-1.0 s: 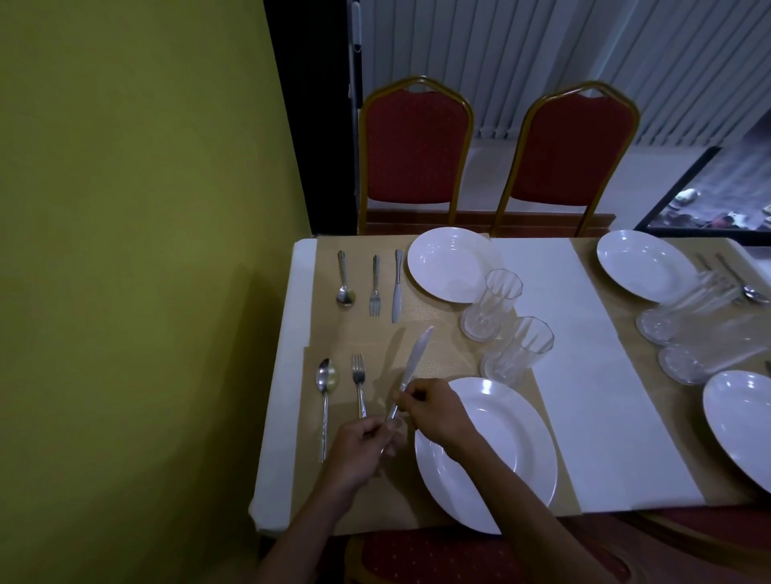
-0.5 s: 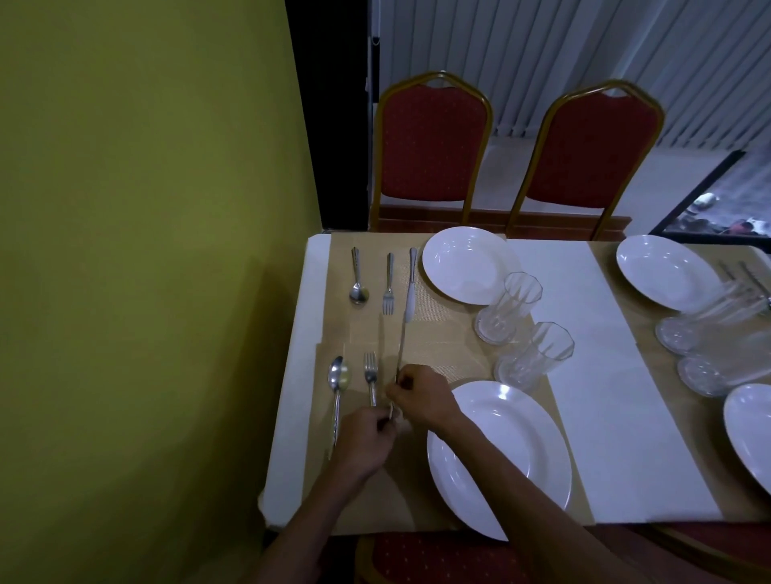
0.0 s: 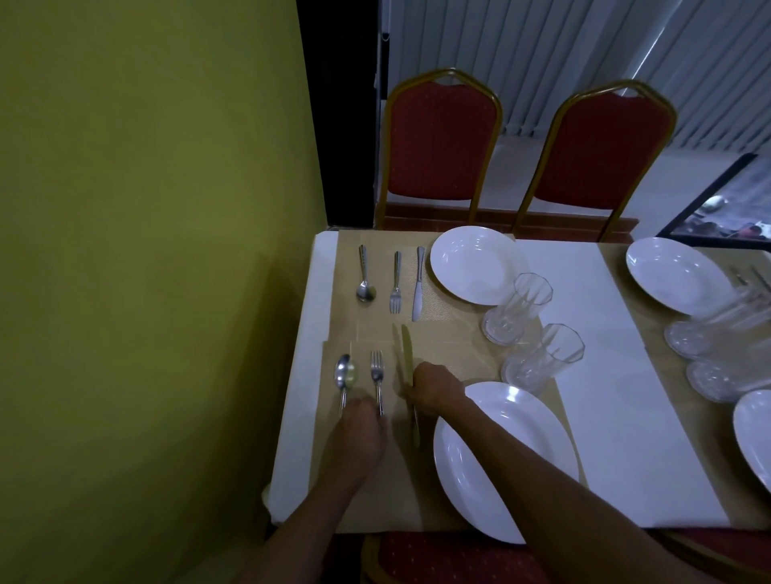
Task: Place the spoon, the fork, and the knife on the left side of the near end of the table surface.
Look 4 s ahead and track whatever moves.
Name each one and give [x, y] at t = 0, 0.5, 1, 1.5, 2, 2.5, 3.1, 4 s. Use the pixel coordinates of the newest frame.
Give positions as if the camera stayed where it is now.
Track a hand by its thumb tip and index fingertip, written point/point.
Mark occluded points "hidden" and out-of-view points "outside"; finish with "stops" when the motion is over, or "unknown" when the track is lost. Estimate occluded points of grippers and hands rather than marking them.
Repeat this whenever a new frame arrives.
left hand: [384, 415]/[384, 417] [383, 412]/[381, 409] [381, 414]/[380, 409] [382, 415]/[378, 413] [410, 430]/[410, 432] [457, 457]/[441, 432] [474, 472]/[457, 425] [463, 471]/[451, 449]
right hand: [400, 388]/[412, 385] [408, 386]/[417, 379] [407, 387]/[421, 372] [409, 395]/[417, 394] [456, 403]/[456, 408] [495, 422]/[500, 401] [571, 438]/[570, 421] [563, 437]/[565, 435]

